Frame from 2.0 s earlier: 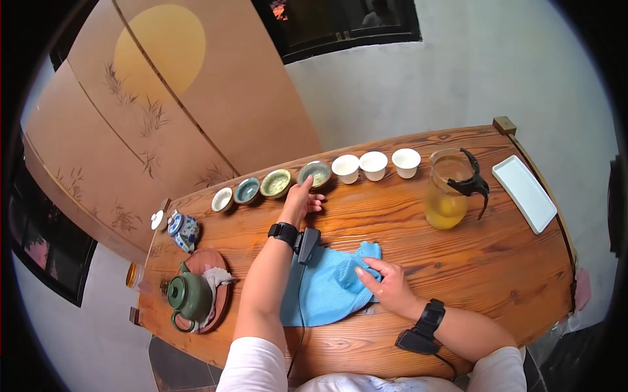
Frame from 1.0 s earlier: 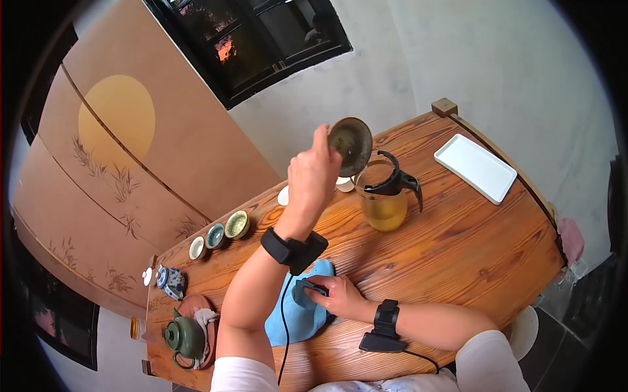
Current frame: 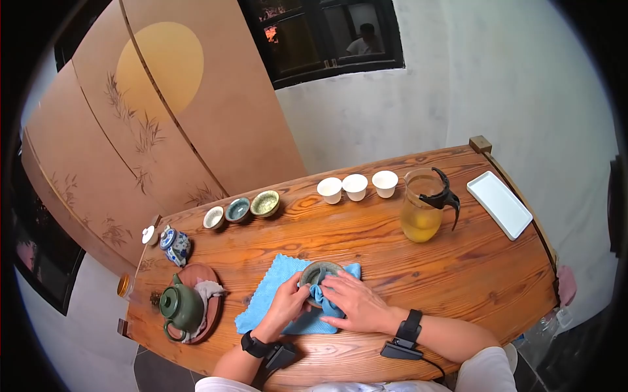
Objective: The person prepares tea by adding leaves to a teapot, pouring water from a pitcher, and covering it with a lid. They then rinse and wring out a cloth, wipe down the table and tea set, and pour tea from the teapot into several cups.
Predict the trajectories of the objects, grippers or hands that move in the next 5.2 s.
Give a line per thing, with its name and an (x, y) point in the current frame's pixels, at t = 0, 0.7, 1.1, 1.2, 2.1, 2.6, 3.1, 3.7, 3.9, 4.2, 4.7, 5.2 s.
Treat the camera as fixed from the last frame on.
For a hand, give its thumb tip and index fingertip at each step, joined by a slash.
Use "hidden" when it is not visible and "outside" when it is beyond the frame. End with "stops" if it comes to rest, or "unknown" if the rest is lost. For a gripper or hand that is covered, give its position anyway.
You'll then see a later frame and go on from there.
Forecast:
grey-green ceramic tea bowl: (321, 278) (306, 232) (296, 195) stops
small white teacup: (330, 190) (330, 190) (330, 190) (330, 190) (330, 190) (330, 189) (325, 194) (423, 162) (399, 163) (307, 237) (313, 283) (320, 295)
blue cleaning cloth: (285, 292) (315, 294) (316, 293) (316, 293) (322, 295) (325, 294) (318, 293) (328, 296) (323, 293) (323, 279) (285, 286) (283, 288)
left hand: (309, 284)/(315, 276) (294, 237)/(299, 237) (290, 202)/(291, 204) (291, 201)/(293, 203) (335, 203)/(319, 191) (341, 196)/(329, 192) (332, 205)/(321, 189) (413, 178)/(414, 148) (399, 182)/(389, 159) (317, 253)/(307, 229) (327, 297)/(316, 268) (330, 312)/(323, 277)
right hand: (327, 313)/(325, 292) (344, 302)/(337, 296) (334, 292)/(335, 277) (334, 292)/(334, 275) (335, 291)/(333, 276) (335, 290)/(333, 276) (339, 285)/(337, 272) (342, 285)/(339, 271) (347, 278)/(348, 269) (352, 264)/(349, 264) (326, 308)/(323, 285) (333, 317)/(330, 304)

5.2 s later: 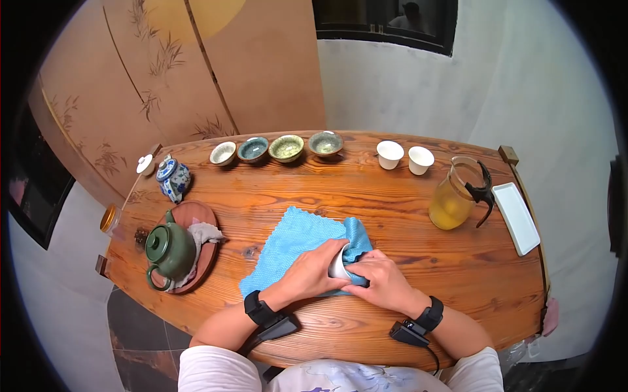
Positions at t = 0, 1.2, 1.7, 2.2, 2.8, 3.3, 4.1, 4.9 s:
small white teacup: (341, 263) (278, 183) stops
small white teacup: (390, 154) (390, 154) (390, 154) (390, 154) (471, 148) (430, 153) (327, 267) (309, 284)
blue cleaning cloth: (299, 247) (318, 256) (329, 255) (358, 261) (349, 262) (347, 264) (303, 246) (349, 223)
left hand: (345, 283)/(347, 243) (289, 193)/(273, 174) (314, 181)/(292, 143) (401, 167)/(383, 138) (460, 155)/(479, 130) (432, 179)/(428, 136) (337, 280)/(334, 241) (311, 306)/(315, 262)
right hand: (349, 290)/(349, 275) (369, 255)/(368, 252) (375, 243)/(373, 240) (371, 245)/(368, 242) (372, 244)/(370, 237) (381, 241)/(380, 236) (343, 290)/(333, 277) (372, 149)/(382, 141)

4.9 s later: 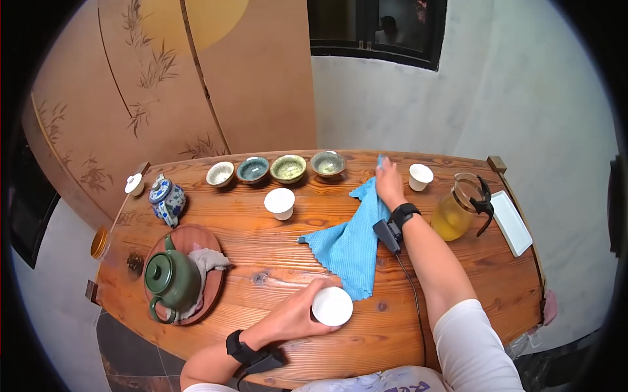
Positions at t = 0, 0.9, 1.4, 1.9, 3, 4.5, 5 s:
small white teacup: (332, 307) (316, 285) (373, 168) (372, 160) hidden (369, 160) (369, 160)
small white teacup: (420, 176) (420, 176) (420, 176) (420, 176) (420, 176) (465, 174) (462, 175)
blue cleaning cloth: (353, 241) (353, 274) (381, 279) (386, 280) (387, 282) (378, 293) (390, 288)
left hand: (337, 328)/(336, 284) (325, 308)/(314, 262) (374, 181)/(365, 153) (377, 167)/(360, 149) (401, 171)/(392, 137) (460, 188)/(469, 158) (448, 187)/(469, 158)
right hand: (375, 168)/(383, 159) (348, 254)/(335, 247) (416, 249)/(401, 243) (407, 252)/(393, 249) (405, 254)/(390, 250) (392, 278)/(385, 267) (407, 266)/(404, 260)

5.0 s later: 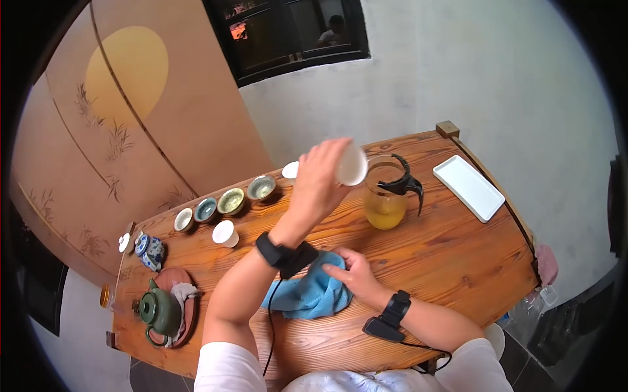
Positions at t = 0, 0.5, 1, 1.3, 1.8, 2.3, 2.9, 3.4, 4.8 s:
small white teacup: (350, 165) (280, 285) (283, 291) (288, 289) (239, 305) (234, 325) (246, 258) (324, 170) (319, 169)
blue cleaning cloth: (312, 290) (280, 285) (289, 292) (295, 289) (317, 244) (320, 245) (287, 302) (313, 294) (308, 291)
left hand: (342, 181)/(348, 146) (297, 299)/(278, 255) (285, 300)/(282, 267) (293, 305)/(290, 270) (250, 322)/(239, 289) (243, 341)/(233, 306) (257, 275)/(245, 234) (328, 179)/(319, 159) (309, 185)/(304, 161)
right hand: (324, 267)/(322, 261) (289, 302)/(279, 272) (296, 315)/(283, 296) (303, 309)/(294, 303) (337, 179)/(333, 174) (325, 189)/(333, 178) (298, 350)/(280, 353) (334, 305)/(318, 299) (337, 284)/(326, 277)

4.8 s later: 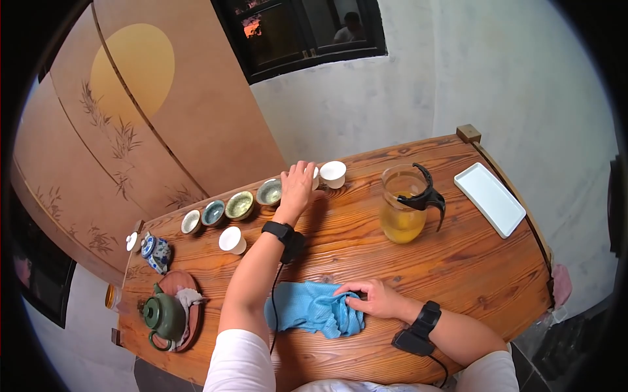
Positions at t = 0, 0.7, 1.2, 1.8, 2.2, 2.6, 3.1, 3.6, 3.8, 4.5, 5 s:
small white teacup: (233, 240) (233, 240) (233, 240) (233, 240) (235, 239) (255, 232) (347, 209) (357, 171) stops
small white teacup: (312, 177) (304, 181) stops
blue cleaning cloth: (316, 309) (315, 309) (321, 308) (314, 309) (309, 310) (310, 308) (321, 310) (327, 309) (328, 308) (321, 313) (293, 321)
left hand: (321, 192)/(316, 165) (303, 189)/(302, 186) (330, 183)/(329, 181) (313, 189)/(309, 179) (240, 252)/(233, 242) (255, 251)/(255, 249) (339, 228)/(342, 223) (355, 178)/(352, 180) (353, 178)/(351, 180) (313, 292)/(317, 290) (296, 324)/(297, 304)
right hand: (347, 302)/(335, 295) (347, 301)/(336, 294) (347, 302)/(336, 295) (348, 301)/(337, 295) (347, 301)/(337, 294) (347, 301)/(337, 295) (346, 301)/(336, 294) (347, 301)/(337, 294) (346, 301)/(336, 294) (347, 300)/(337, 294) (303, 312)/(294, 309)

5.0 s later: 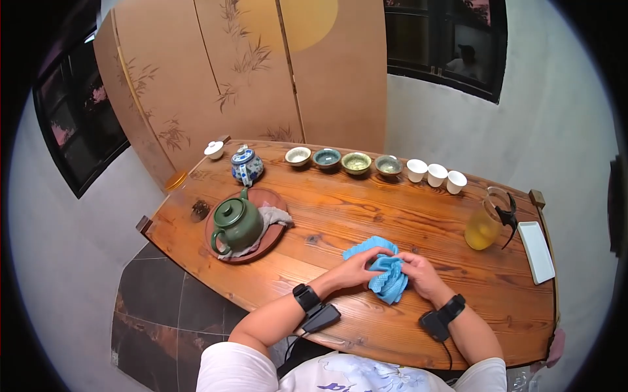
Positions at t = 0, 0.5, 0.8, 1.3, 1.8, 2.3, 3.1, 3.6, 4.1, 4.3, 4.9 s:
blue cleaning cloth: (383, 270) (379, 257) (399, 249) (396, 268) (388, 276) (379, 284) (355, 274) (345, 277) stops
green clay teapot: (237, 222) (237, 222) (237, 222) (237, 222) (237, 222) (237, 222) (236, 219) (238, 221) (250, 180) (270, 167) (280, 163)
left hand: (385, 273)/(390, 258) (367, 250)/(371, 245) (386, 244)/(394, 237) (377, 282)/(384, 274) (357, 240)/(362, 236) (225, 228)/(218, 228) (216, 235)/(219, 241) (217, 229)/(221, 239) (226, 184)/(230, 191) (248, 165)/(247, 178) (264, 157)/(262, 166)
right hand: (399, 264)/(390, 260) (409, 246)/(398, 243) (403, 258)/(396, 253) (406, 266)/(392, 261) (399, 267)/(396, 255) (393, 267)/(391, 276) (353, 253)/(359, 244) (338, 263)/(338, 253) (341, 254)/(339, 252) stops

